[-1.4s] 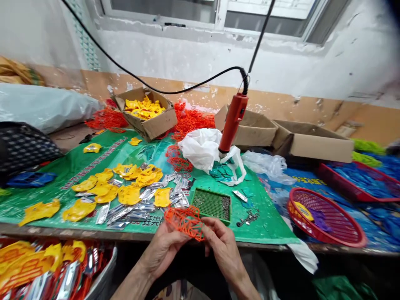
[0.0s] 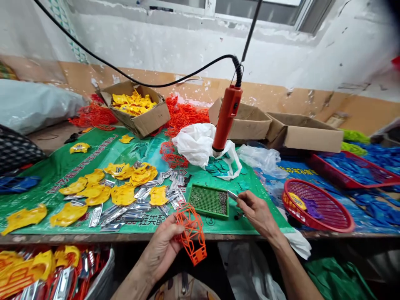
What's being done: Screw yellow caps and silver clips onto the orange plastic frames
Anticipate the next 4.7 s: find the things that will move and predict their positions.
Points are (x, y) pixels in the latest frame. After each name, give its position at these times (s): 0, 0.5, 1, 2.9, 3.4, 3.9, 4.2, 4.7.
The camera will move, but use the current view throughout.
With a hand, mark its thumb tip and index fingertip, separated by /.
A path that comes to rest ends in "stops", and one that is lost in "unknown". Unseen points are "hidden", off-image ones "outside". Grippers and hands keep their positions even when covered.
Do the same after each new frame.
orange plastic lattice frame: (191, 233) (189, 236) (187, 237) (170, 218) (172, 221) (172, 223) (171, 225) (174, 228)
silver clip: (233, 195) (231, 200) (231, 204) stops
small teal plastic piece: hidden hidden hidden (192, 211) (189, 222) (186, 229) stops
left hand: (188, 228)/(188, 213) (186, 228)/(187, 212) (184, 236)/(187, 217) (175, 224)/(176, 213) (180, 229)/(181, 210) (178, 224)/(181, 213) (178, 223)/(179, 216) (180, 224)/(180, 217)
right hand: (238, 198)/(236, 201) (237, 200)/(235, 198) (239, 196)/(244, 198) (190, 217)/(190, 205) (187, 229)/(182, 210) (186, 235)/(180, 216) stops

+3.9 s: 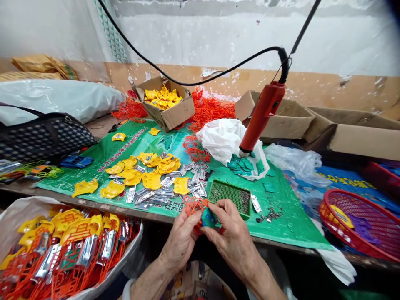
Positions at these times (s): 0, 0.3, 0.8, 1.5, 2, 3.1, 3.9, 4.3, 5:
orange plastic lattice frame: (196, 210) (195, 212) (197, 215) (202, 221) (204, 221) (206, 232) (207, 227) (207, 226) (207, 223)
small teal plastic piece: (209, 218) (207, 219) (208, 221) (207, 222) (208, 222) (208, 229) (209, 224) (209, 223) (210, 221)
red electric screwdriver: (261, 119) (261, 119) (261, 119) (261, 119) (261, 119) (255, 116) (233, 144) (231, 146) (233, 148)
left hand: (202, 212)/(205, 203) (202, 211)/(203, 205) (203, 213)/(203, 207) (208, 219)/(206, 209) (209, 220)/(208, 210) (209, 226)/(209, 216) (211, 221)/(210, 213) stops
right hand: (209, 224)/(204, 205) (206, 225)/(202, 206) (207, 225)/(204, 208) (208, 231)/(212, 212) (209, 231)/(213, 213) (244, 121)/(254, 106) (221, 153)/(227, 145) (221, 155)/(227, 148) (221, 156)/(227, 150)

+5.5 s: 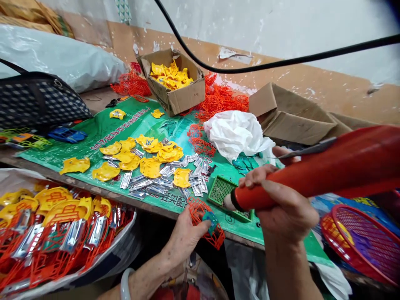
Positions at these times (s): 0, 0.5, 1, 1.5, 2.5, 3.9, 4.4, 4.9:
orange plastic lattice frame: (206, 223) (205, 223) (206, 223) (207, 223) (204, 221) (203, 218) stops
small teal plastic piece: (210, 221) (210, 222) (210, 222) (210, 223) (208, 221) (206, 217) stops
red electric screwdriver: (312, 173) (306, 196) (305, 198) (302, 202) (279, 156) (266, 156) (329, 168) (341, 197)
left hand: (213, 221)/(210, 212) (213, 222)/(210, 212) (215, 222)/(210, 211) (215, 224)/(210, 212) (210, 219)/(210, 210) (208, 214)/(205, 205) (206, 211)/(202, 201) (207, 213)/(202, 203)
right hand: (263, 180)/(276, 151) (256, 202)/(271, 179) (252, 204)/(267, 179) (241, 207)/(248, 188) (244, 160)/(248, 160) (235, 162)/(243, 161) (271, 175)/(286, 152) (268, 198)/(286, 170)

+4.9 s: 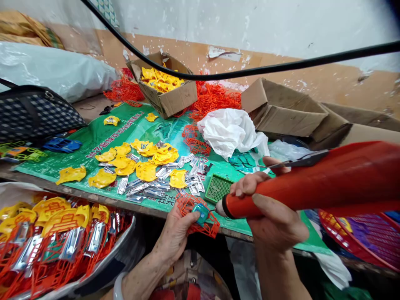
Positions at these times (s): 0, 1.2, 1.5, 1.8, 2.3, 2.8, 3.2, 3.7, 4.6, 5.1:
red electric screwdriver: (312, 185) (302, 183) (301, 179) (293, 163) (271, 160) (264, 160) (260, 159) (294, 166) (283, 187) (283, 188)
left hand: (202, 212)/(198, 202) (204, 210)/(199, 202) (202, 208)/(199, 201) (199, 203)/(196, 195) (198, 202)/(196, 194) (198, 203)/(196, 195) (201, 207)/(197, 197) (199, 208)/(197, 198) (199, 207)/(198, 197) (200, 206)/(199, 195)
right hand: (253, 193)/(270, 164) (242, 195)/(254, 166) (244, 191)/(256, 159) (249, 170)/(259, 167) (237, 166)/(242, 166) (233, 167)/(241, 162) (230, 167)/(235, 167) (250, 178)/(263, 152) (232, 201)/(246, 169) (221, 201)/(225, 185)

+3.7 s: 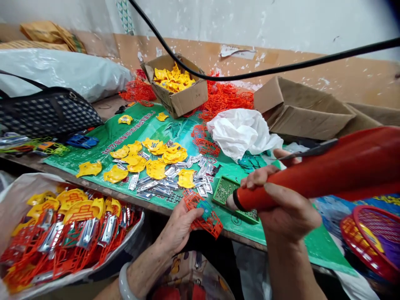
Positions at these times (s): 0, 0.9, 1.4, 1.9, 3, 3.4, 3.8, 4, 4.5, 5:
orange plastic lattice frame: (203, 214) (202, 214) (201, 215) (206, 213) (212, 216) (217, 215) (222, 218) (224, 218) (222, 219) (229, 217)
silver clip: hidden hidden hidden hidden (274, 200) (242, 221) (238, 216) (237, 214) (232, 214) (235, 220)
small teal plastic piece: (205, 209) (204, 210) (203, 210) (208, 209) (212, 216) (219, 217) (224, 221) (224, 219) (221, 218) hidden
red electric screwdriver: (316, 172) (303, 195) (302, 197) (295, 177) (277, 103) stops
left hand: (207, 209)/(204, 199) (207, 208)/(205, 198) (208, 207)/(207, 196) (209, 208)/(206, 195) (208, 216)/(210, 206) (215, 217)/(216, 203) (222, 220)/(222, 205) (222, 219)/(224, 207) (219, 214)/(222, 201) (224, 220)/(228, 203)
right hand: (264, 183)/(279, 156) (243, 206)/(260, 174) (231, 205)/(236, 189) (247, 187)/(253, 185) (282, 210)/(276, 209) (254, 231)/(248, 229) (236, 223)/(238, 214) (236, 218)/(236, 209) (233, 217)/(227, 199) (234, 225)/(231, 218)

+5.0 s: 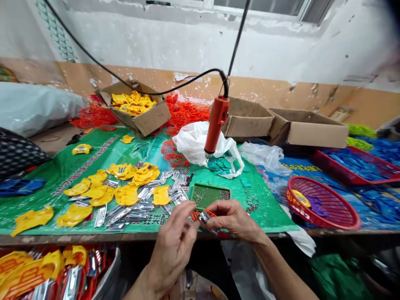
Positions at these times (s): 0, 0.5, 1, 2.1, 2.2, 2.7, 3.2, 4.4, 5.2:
orange plastic lattice frame: (201, 219) (196, 212) (196, 213) (203, 218) (204, 218) (202, 219) (201, 220) (204, 216) (201, 218)
silver clip: (207, 220) (198, 215) (206, 224) hidden hidden hidden hidden (197, 229) (199, 237)
left hand: (197, 223)/(199, 207) (195, 212)/(198, 213) (196, 232)/(203, 224) (196, 241)/(205, 235) (197, 240)/(205, 234) (198, 240)/(203, 236) (197, 240)/(204, 238) (193, 234)/(198, 222) (193, 234)/(203, 233)
right hand: (205, 224)/(204, 220) (204, 220)/(206, 214) (214, 228)/(209, 226) (215, 236)/(211, 236) (215, 236)/(212, 236) (212, 238)/(211, 238) (211, 238)/(208, 233) (215, 233)/(210, 230) (209, 235)/(208, 235)

